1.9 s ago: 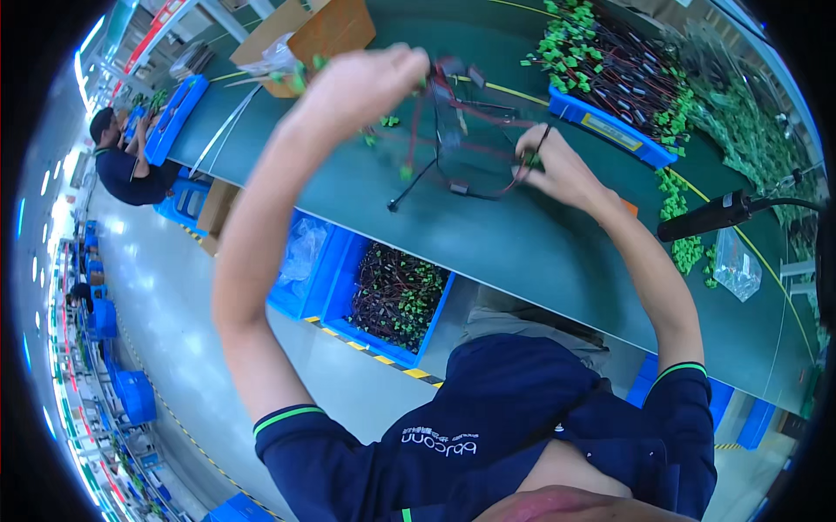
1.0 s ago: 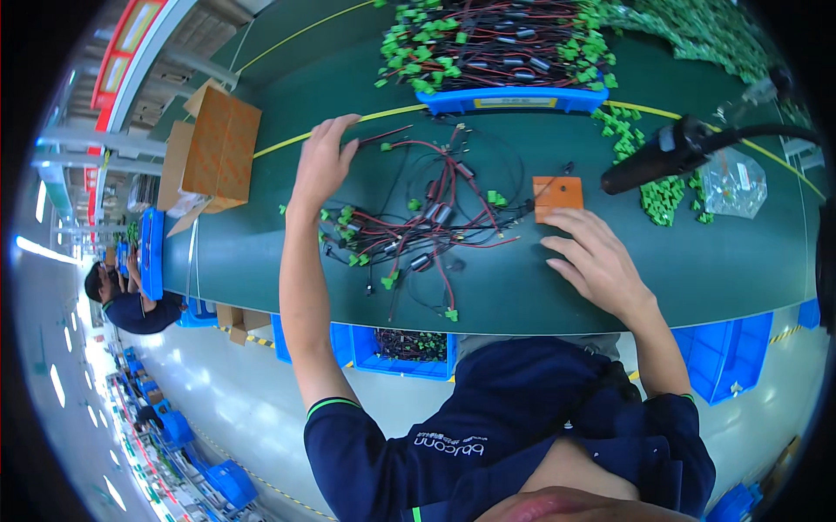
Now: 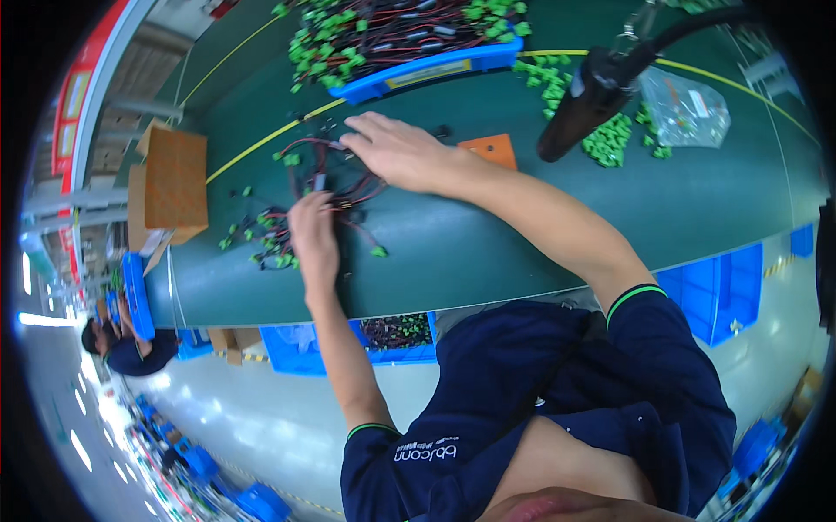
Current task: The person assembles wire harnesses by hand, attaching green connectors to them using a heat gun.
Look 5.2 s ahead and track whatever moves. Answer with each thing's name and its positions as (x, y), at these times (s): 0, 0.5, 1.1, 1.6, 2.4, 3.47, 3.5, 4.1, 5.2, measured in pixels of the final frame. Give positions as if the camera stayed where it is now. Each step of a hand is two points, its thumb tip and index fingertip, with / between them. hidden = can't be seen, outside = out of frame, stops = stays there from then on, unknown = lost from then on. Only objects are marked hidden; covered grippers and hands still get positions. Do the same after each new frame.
black electric screwdriver: (585, 104) (585, 104) (585, 104) (585, 104) (585, 104) (585, 104) (585, 104) (585, 104) (541, 109)
green connector: hidden hidden hidden (500, 152) (486, 165) (479, 164) (479, 164) (474, 169) (473, 172)
left hand: (328, 209)/(326, 196) (423, 150)/(425, 137) (458, 176)/(458, 169) (465, 185)/(467, 181) (461, 180)/(455, 171) (460, 175)/(454, 178) (461, 175)/(454, 178) stops
right hand: (366, 154)/(351, 135) (578, 131)/(583, 122) (563, 94)/(560, 77) (510, 167)/(497, 139) (500, 179)/(488, 160) (493, 177)/(484, 159) (493, 177)/(484, 159) (489, 179)/(482, 163) (510, 101)/(509, 51)

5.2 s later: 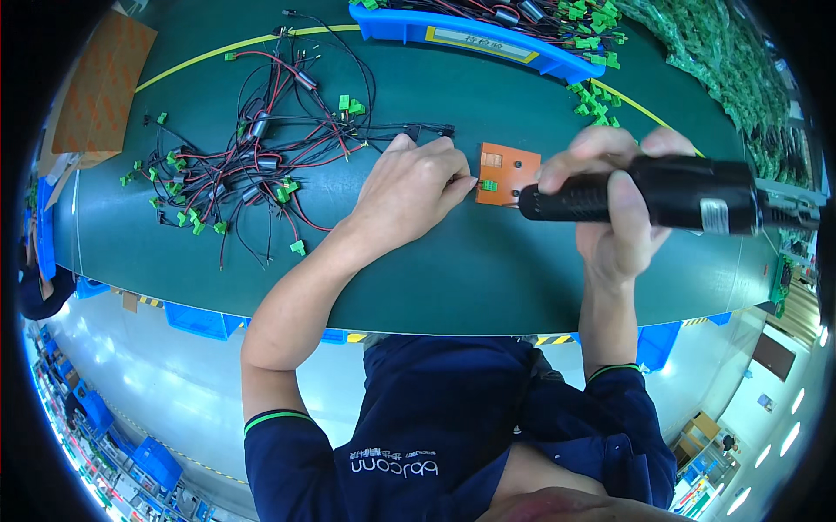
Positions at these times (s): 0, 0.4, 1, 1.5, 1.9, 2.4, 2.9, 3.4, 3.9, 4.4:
bundle of red and black wire harnesses: (255, 159) (256, 159) (257, 159) (256, 160) (257, 159) (228, 158) (256, 159) (249, 157) (255, 158) (249, 163)
black electric screwdriver: (653, 196) (635, 173) (631, 182) (633, 175) (622, 166) (657, 224) (641, 330) stops
left hand: (466, 183)/(453, 182) (468, 181)/(455, 180) (469, 182)/(456, 179) (469, 182)/(455, 179) (470, 182)/(458, 179) (373, 103)/(394, 94) (222, 60)/(204, 66) (452, 179)/(458, 162) (452, 121)/(471, 97) (405, 152)/(394, 139)
right hand: (622, 162)/(648, 106) (586, 138)/(604, 112) (548, 154)/(581, 138) (575, 145)/(599, 124) (552, 139)/(581, 127) (652, 248)/(653, 181) (620, 201)/(603, 188) (568, 127)/(582, 112) (591, 144)/(594, 138) (601, 133)/(607, 116)

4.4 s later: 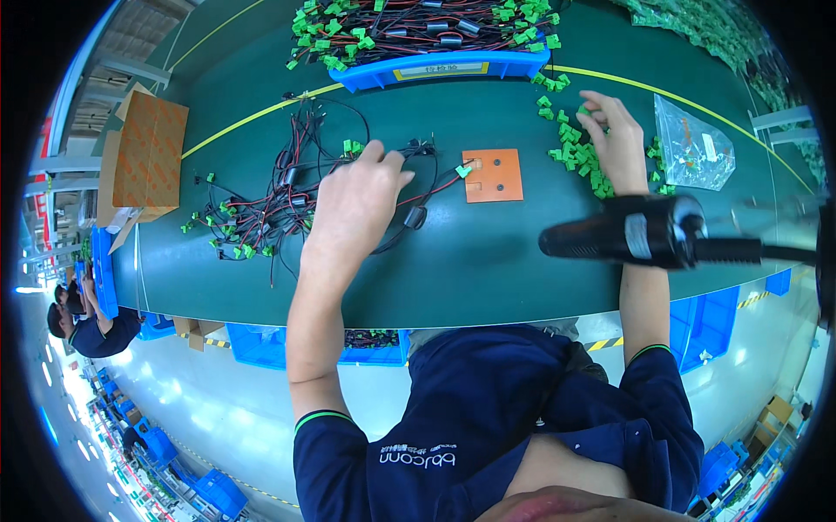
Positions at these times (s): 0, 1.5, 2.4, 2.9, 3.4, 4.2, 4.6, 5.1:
left hand: (403, 175)/(393, 167) (453, 182)/(450, 175) (444, 182)/(440, 176) (449, 191)/(447, 180) (450, 194)/(445, 189) (453, 198)/(454, 188) (456, 194)/(455, 187) (460, 196)/(456, 191)
right hand: (582, 114)/(582, 96) (585, 131)/(573, 113) (567, 139)/(580, 129) (582, 138)/(577, 125) (600, 121)/(601, 114) (501, 185)/(489, 167) (497, 181)/(484, 164) unknown

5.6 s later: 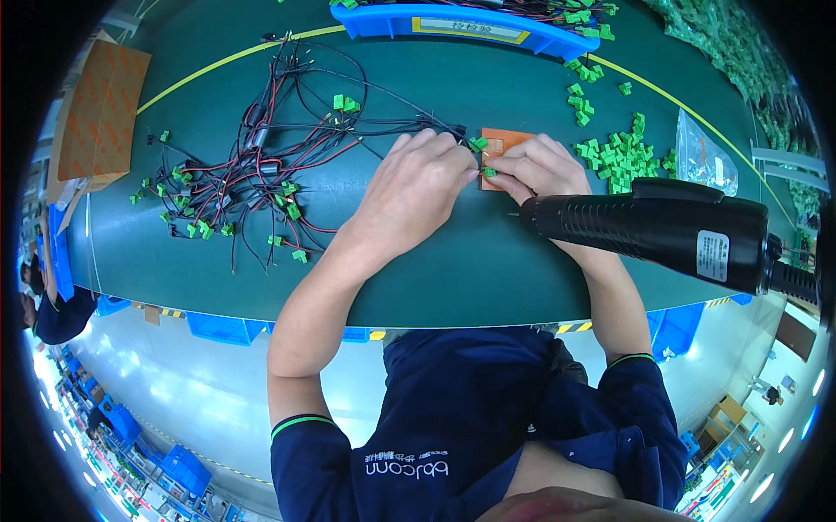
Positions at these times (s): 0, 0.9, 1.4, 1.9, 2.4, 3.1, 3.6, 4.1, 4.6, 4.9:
black electric screwdriver: (656, 230) (659, 157) (639, 153) (628, 153) (631, 144) (620, 138) (694, 175) stops
green connector: hidden hidden hidden hidden hidden hidden hidden (578, 151) (606, 106) (554, 101)
right hand: (492, 184)/(493, 170) (628, 136)/(634, 85) (587, 114)/(607, 88) (571, 120)/(588, 93) (583, 111)/(603, 85) (569, 113)/(588, 90) (626, 153)/(626, 132) (585, 164)/(590, 150) (605, 128)/(610, 107) (549, 108)/(548, 92)

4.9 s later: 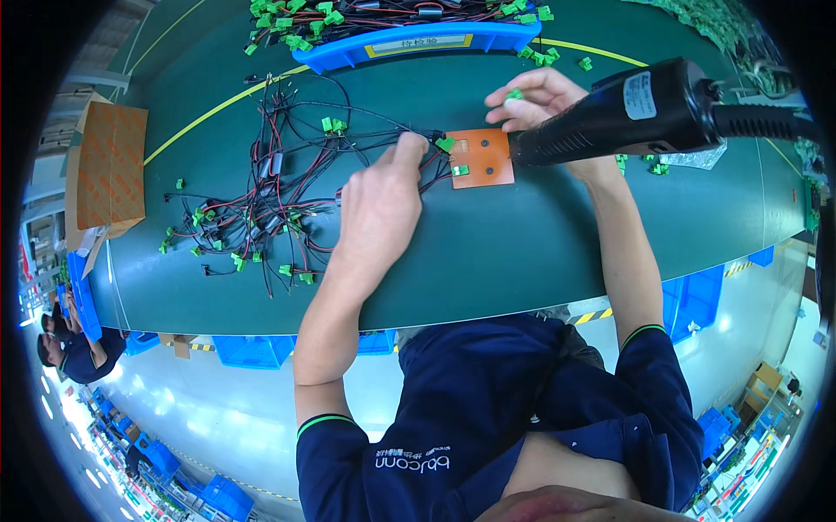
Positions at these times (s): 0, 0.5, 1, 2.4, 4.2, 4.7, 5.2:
black electric screwdriver: (617, 119) (617, 119) (617, 119) (617, 119) (617, 119) (639, 175) (567, 109)
green connector: (515, 95) (467, 157) (486, 145) (475, 163) (459, 172) stops
left hand: (414, 156)/(417, 148) (424, 161)/(427, 160) (428, 160)/(441, 142) (441, 170)/(444, 162) (450, 169)/(452, 145) stops
right hand: (511, 103)/(508, 89) (468, 165)/(465, 150) (482, 158)/(479, 144) (478, 170)/(471, 151) (473, 182)/(465, 165) (638, 194)/(643, 89) (506, 98)/(511, 70)

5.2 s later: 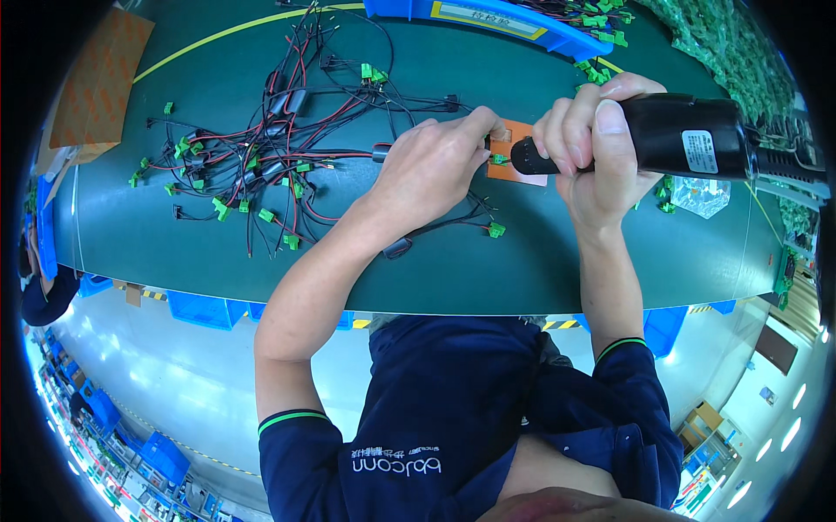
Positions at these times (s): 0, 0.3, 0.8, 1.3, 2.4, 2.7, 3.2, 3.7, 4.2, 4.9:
bundle of red and black wire harnesses: (277, 137) (276, 139) (274, 138) (276, 137) (285, 141) (270, 141) (270, 146) (279, 141) (286, 158) (285, 151)
black electric screwdriver: (643, 141) (636, 134) (642, 138) (627, 120) (715, 195) stops
green connector: (499, 159) (498, 159) (498, 160) (500, 160) (494, 191) stops
left hand: (481, 149)/(492, 130) (482, 152)/(489, 135) (480, 149)/(488, 130) (483, 150)/(485, 132) (303, 76)/(291, 62) (273, 63)/(268, 48) (289, 87)/(277, 77) (297, 112)/(282, 90) (276, 156)/(286, 135) (390, 131)/(405, 88)
right hand: (594, 109)/(612, 86) (586, 100)/(590, 77) (596, 105)/(607, 74) (568, 89)/(581, 75) (641, 110)/(634, 107) (583, 126)/(593, 118) (603, 130)/(609, 121) (595, 126)/(600, 114) (600, 126)/(606, 114) (605, 91)/(589, 72)

